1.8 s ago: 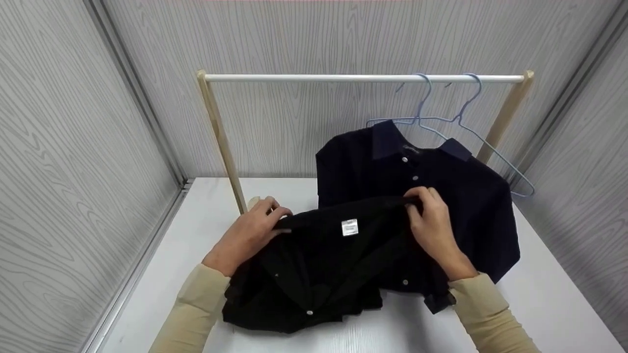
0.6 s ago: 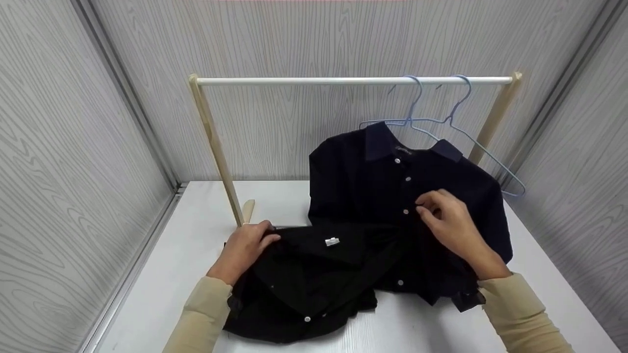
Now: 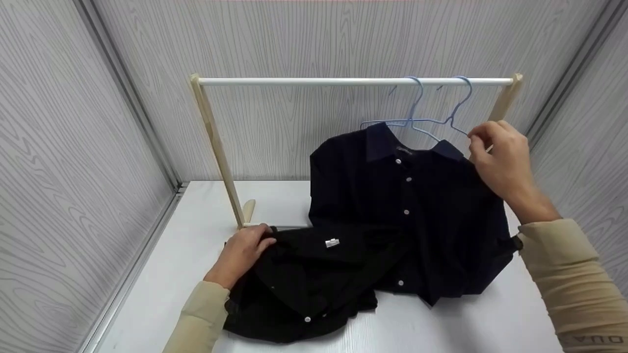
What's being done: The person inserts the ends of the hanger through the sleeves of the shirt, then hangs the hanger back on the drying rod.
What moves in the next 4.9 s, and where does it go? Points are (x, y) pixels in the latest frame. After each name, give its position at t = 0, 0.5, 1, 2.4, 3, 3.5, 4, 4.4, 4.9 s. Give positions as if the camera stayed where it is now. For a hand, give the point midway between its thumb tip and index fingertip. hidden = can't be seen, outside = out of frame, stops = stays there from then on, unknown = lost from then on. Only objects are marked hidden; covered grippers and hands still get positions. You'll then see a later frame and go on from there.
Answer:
light blue wire hanger: (448, 139) (448, 139) (448, 139) (529, 128) (524, 136) (451, 170) (414, 208) (385, 237) (360, 252)
left hand: (269, 231) (270, 233) (271, 234) (272, 238) (274, 237) (275, 235) (277, 229) (279, 219) (289, 211)
right hand: (467, 134) (468, 129) (467, 136) (566, 113) (559, 122) (484, 153) unknown

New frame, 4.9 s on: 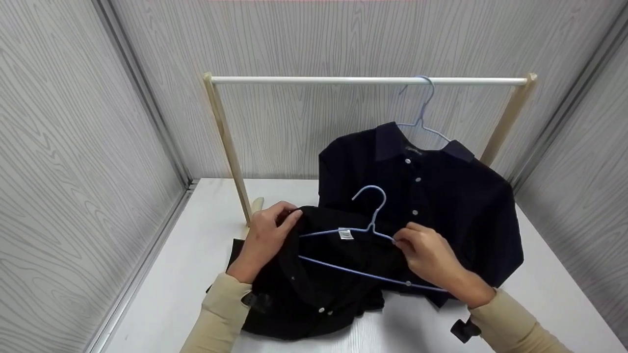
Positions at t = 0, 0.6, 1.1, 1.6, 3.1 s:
light blue wire hanger: (367, 251) (344, 250) (340, 253) (334, 254) hidden
left hand: (296, 209) (328, 234) (320, 229) (314, 229) unknown
right hand: (391, 237) (363, 240) (359, 243) (369, 238) unknown

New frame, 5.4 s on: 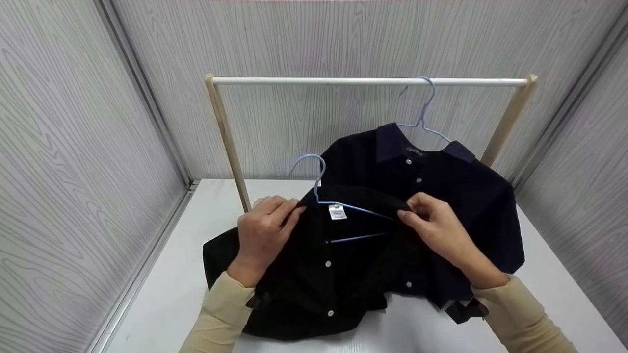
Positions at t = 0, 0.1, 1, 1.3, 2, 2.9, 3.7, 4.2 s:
black button-up shirt: (316, 263) (317, 262) (321, 266) (324, 265) (326, 257) (328, 250) (327, 241) hidden
light blue wire hanger: (318, 220) (323, 219) (333, 218) (335, 217) (343, 205) (340, 193) (347, 182) hidden
left hand: (295, 199) (299, 199) (313, 197) (315, 196) (306, 180) (298, 174) (292, 158) unknown
right hand: (398, 209) (391, 208) (351, 198) (354, 201) (366, 188) (379, 176) (384, 168) unknown

